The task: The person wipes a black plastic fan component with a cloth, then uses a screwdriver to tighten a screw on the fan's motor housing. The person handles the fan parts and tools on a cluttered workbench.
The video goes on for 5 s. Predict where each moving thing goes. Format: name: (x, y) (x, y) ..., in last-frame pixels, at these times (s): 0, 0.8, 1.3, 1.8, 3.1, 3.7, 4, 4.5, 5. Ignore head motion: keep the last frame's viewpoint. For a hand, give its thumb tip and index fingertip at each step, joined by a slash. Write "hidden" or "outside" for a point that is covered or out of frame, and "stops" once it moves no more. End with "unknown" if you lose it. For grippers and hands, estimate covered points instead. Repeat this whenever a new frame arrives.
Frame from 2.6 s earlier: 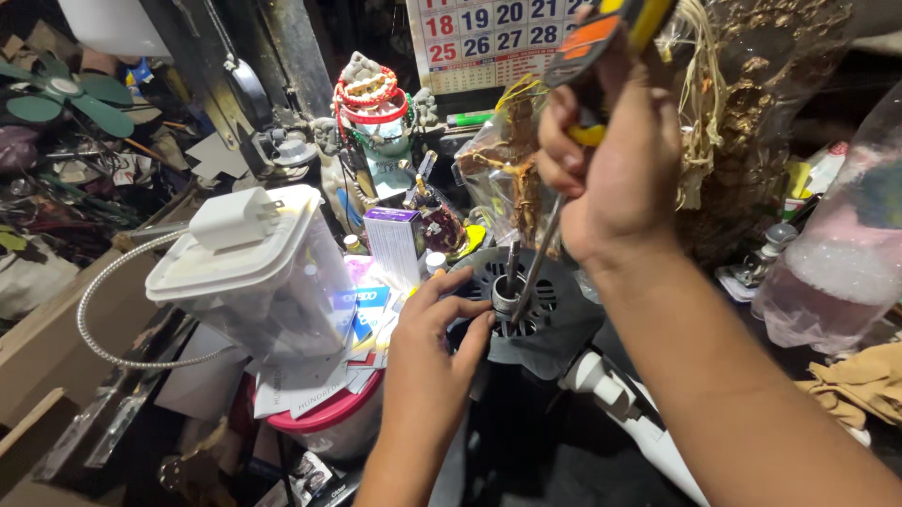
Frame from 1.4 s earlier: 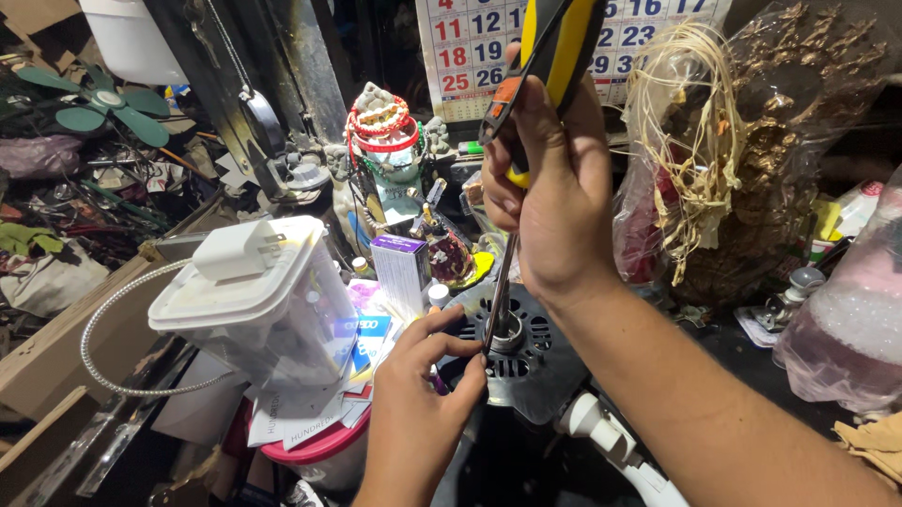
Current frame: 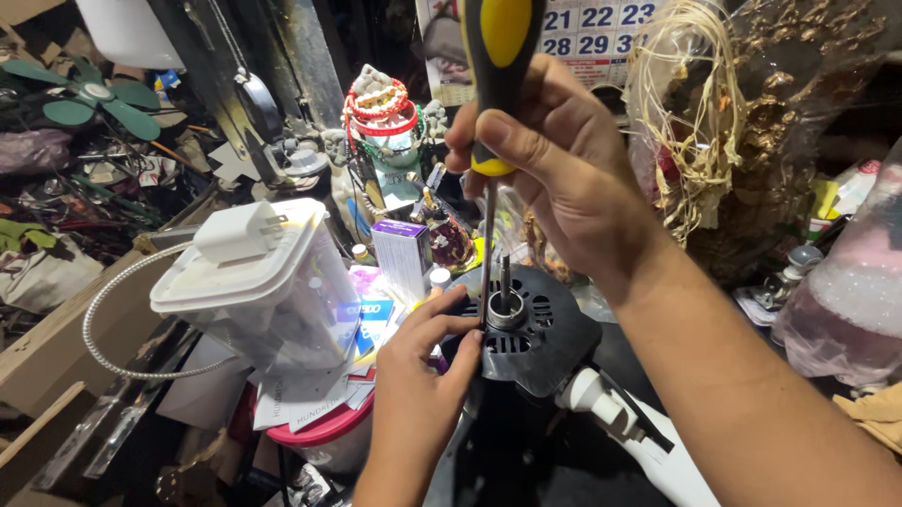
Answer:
yellow and black screwdriver: (495, 148) (492, 145) (481, 149) (467, 157) (495, 147) (527, 154) (496, 146) (470, 219) (515, 192)
black fan motor housing with white neck: (524, 338) (516, 338) (517, 341) (528, 356) (522, 358) (531, 354) (545, 364) (548, 375) (534, 357)
left hand: (477, 337)/(476, 323) (484, 319)/(469, 314) (479, 321)/(473, 307) (485, 303)/(478, 284) (483, 312)/(480, 294) (496, 316)/(485, 304) (502, 321)/(496, 300) (504, 335)/(493, 317) (490, 321)/(487, 308)
right hand: (494, 121)/(483, 104) (486, 104)/(452, 99) (474, 237)/(456, 214) (455, 246)/(450, 240) (473, 276)/(439, 258) (481, 291)/(469, 279) (511, 282)/(476, 263) (496, 325)/(503, 309) (481, 302)/(456, 286)

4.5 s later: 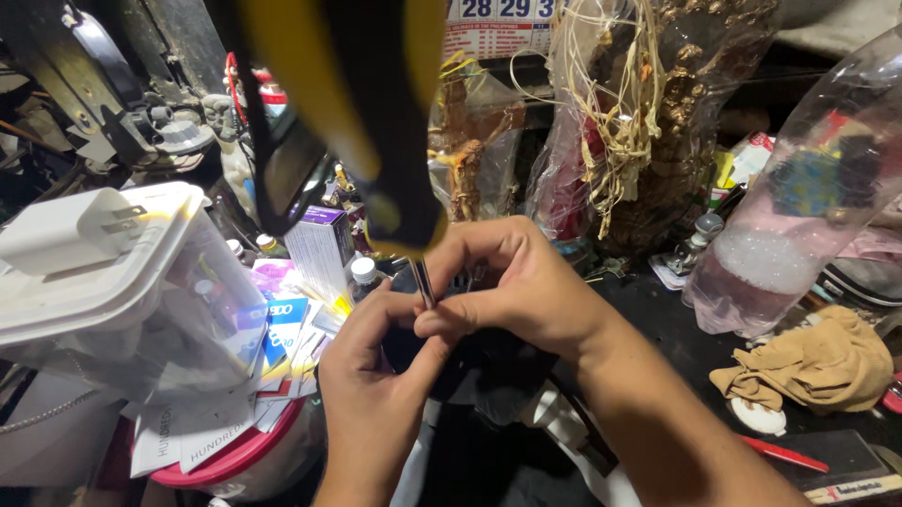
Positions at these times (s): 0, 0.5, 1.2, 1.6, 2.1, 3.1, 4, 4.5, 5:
yellow and black screwdriver: (395, 204) (444, 170) (442, 128) (474, 144) (413, 138) (374, 135) (356, 141) (385, 123) (360, 141)
black fan motor housing with white neck: (493, 369) (477, 352) (466, 339) (458, 339) (459, 336) (456, 336) (449, 340) (451, 334) (455, 332)
left hand: (443, 330)/(429, 313) (427, 317)/(422, 303) (414, 321)/(401, 300) (417, 321)/(400, 312) (417, 319)/(398, 312) (411, 292)/(406, 278) (398, 293)/(392, 279) (404, 296)/(400, 283) (407, 298)/(396, 293)
right hand: (434, 324)/(441, 305) (414, 301)/(384, 284) (391, 276)/(414, 262) (411, 284)/(382, 254) (416, 266)/(396, 261) (383, 269)/(396, 251) (368, 268)/(401, 250) (390, 236)/(383, 225) (360, 237)/(374, 224)

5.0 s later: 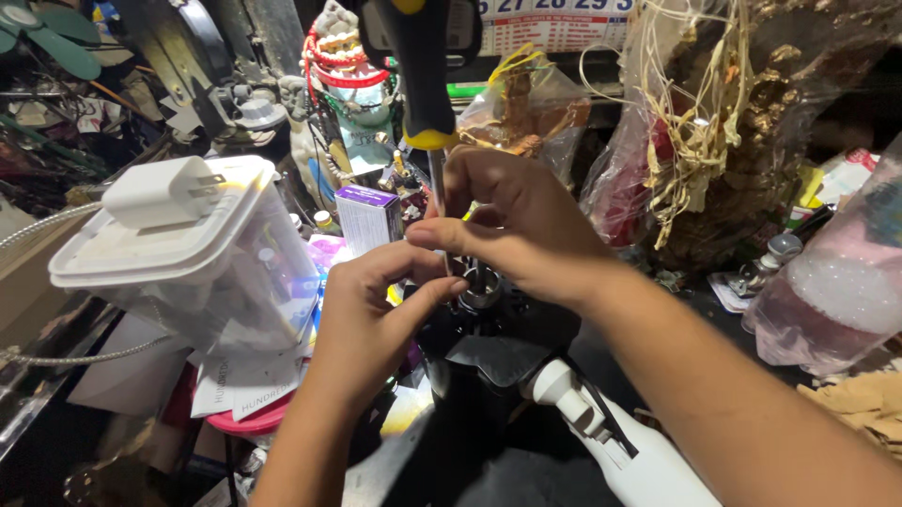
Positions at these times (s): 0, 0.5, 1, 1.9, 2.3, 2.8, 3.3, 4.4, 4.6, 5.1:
yellow and black screwdriver: (430, 127) (465, 122) (433, 120) (431, 43) (457, 39) (463, 69) (474, 130) (448, 117) (478, 126) (584, 48)
left hand: (456, 287)/(445, 281) (461, 289)/(459, 276) (455, 276)/(449, 273) (469, 274)/(469, 269) (497, 330)/(461, 225) (499, 368)/(455, 243) (500, 366)/(450, 242) (495, 374)/(458, 246) (495, 373)/(456, 243) (493, 374)/(449, 241)
right hand: (418, 222)/(433, 210) (457, 210)/(441, 187) (422, 204)/(422, 182) outside outside outside outside outside outside outside

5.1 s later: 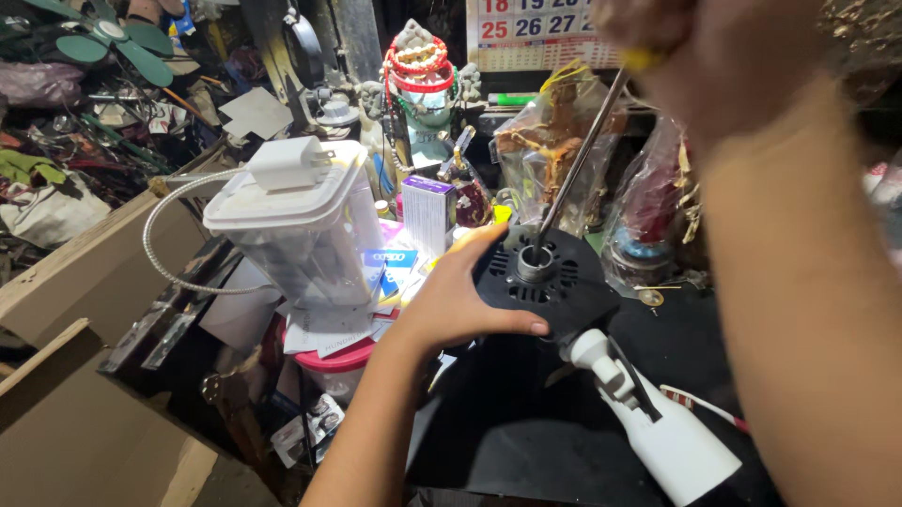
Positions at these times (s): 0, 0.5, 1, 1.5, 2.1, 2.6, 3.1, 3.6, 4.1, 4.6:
yellow and black screwdriver: (637, 59) (781, 200) (677, 327) (666, 339) (807, 264) outside outside (878, 326) (860, 325) (816, 293)
black fan motor housing with white neck: (547, 293) (556, 296) (544, 278) (544, 304) (521, 287) (500, 281) stops
left hand: (539, 333)/(503, 225) (548, 334)/(505, 213) (676, 335)/(677, 287) (740, 435)/(699, 411) (691, 415)/(630, 413) (727, 355)/(713, 335) (660, 331)/(666, 326) (678, 322)/(667, 312) (684, 334)/(687, 336) (682, 319)/(690, 315)
right hand: outside/(666, 21) (743, 153)/(725, 118) (663, 349)/(649, 302) (669, 370)/(646, 300) (798, 284)/(811, 224) outside outside (869, 308)/outside (849, 308)/(884, 246) (810, 289)/(845, 230)

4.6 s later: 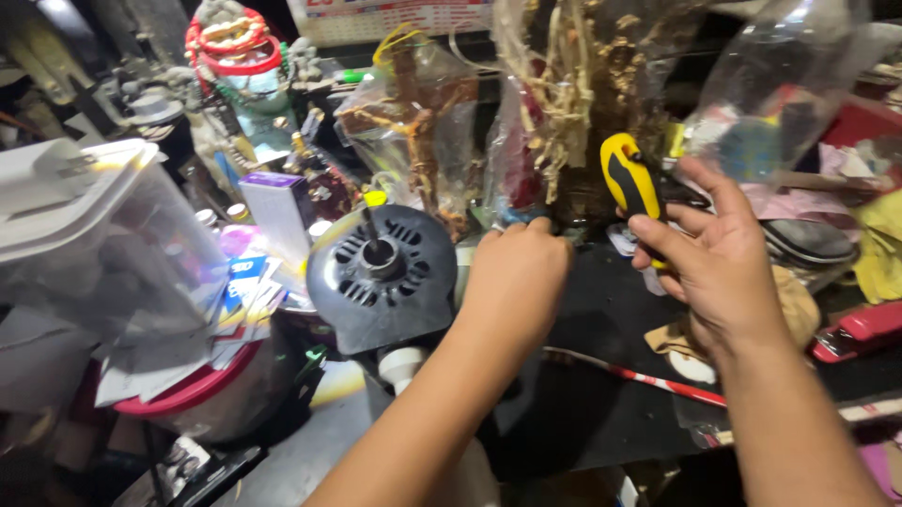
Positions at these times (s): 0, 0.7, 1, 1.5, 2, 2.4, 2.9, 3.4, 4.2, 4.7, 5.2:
yellow and black screwdriver: (650, 232) (523, 239) (548, 176) (557, 156) (581, 156) (579, 164) (587, 159) (591, 150) stops
black fan motor housing with white neck: (383, 284) (383, 284) (383, 284) (428, 251) (446, 250) (402, 247) (448, 253) (447, 247) stops
left hand: (543, 275)/(550, 271) (428, 247)/(431, 228) (358, 234)/(351, 215) (328, 216)/(315, 202) (389, 222)/(388, 221) (408, 228)/(404, 227) (403, 227)/(401, 228) (405, 234)/(407, 238) (395, 206)/(400, 207) (395, 211)/(397, 214) (398, 225)/(399, 232)
right hand: (642, 230)/(668, 169) (523, 248)/(518, 197) (504, 234)/(509, 193) (549, 96)/(539, 97) (601, 104)/(581, 133) (601, 115)/(582, 139) (603, 118)/(590, 143) (596, 118)/(576, 151) (606, 109)/(570, 159) (607, 110)/(570, 161) (600, 103)/(566, 159)

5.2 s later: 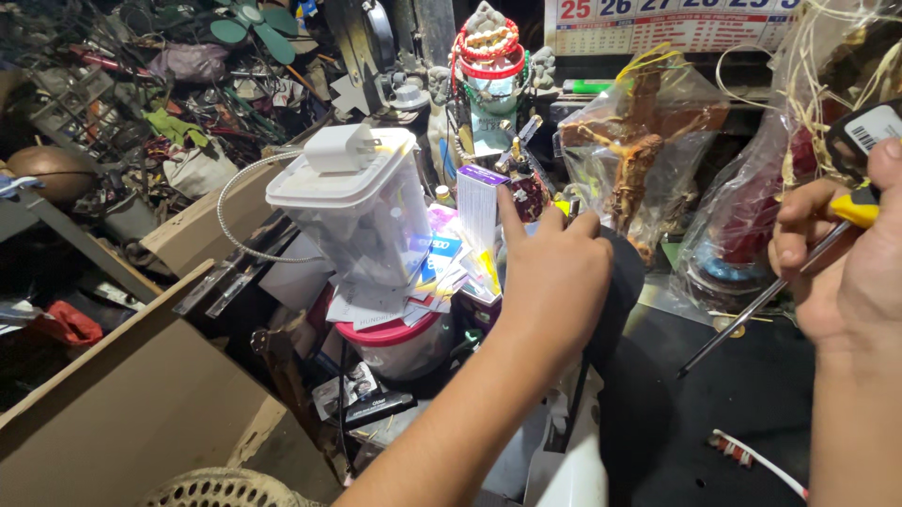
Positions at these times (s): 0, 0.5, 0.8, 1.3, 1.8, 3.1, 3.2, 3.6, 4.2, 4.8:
yellow and black screwdriver: (848, 221) (824, 187) (694, 296) (677, 352) stops
black fan motor housing with white neck: (617, 282) (606, 284) (593, 282) (591, 285) (582, 275) (549, 289) (550, 288) (548, 291) (547, 288) (548, 281)
small metal screw: hidden hidden hidden hidden hidden (603, 284) (601, 285) (616, 277) (600, 287) (590, 272)
left hand: (589, 264)/(587, 270) (599, 288)/(587, 281) (620, 312)/(591, 282) (608, 310)/(592, 271) (602, 312)/(587, 262) (573, 338)/(503, 244) (573, 340)/(506, 247) (569, 343)/(505, 250) (569, 342)/(505, 249) (571, 331)/(514, 247)
right hand: (890, 173)/(810, 231) (780, 202)/(780, 195) (680, 311)/(700, 270) (653, 359)/(661, 323) (640, 263)/(635, 239) (612, 285)/(618, 279) (607, 286)/(609, 281) (625, 273)/(625, 270) (602, 292)/(611, 283) (593, 276)/(604, 267)

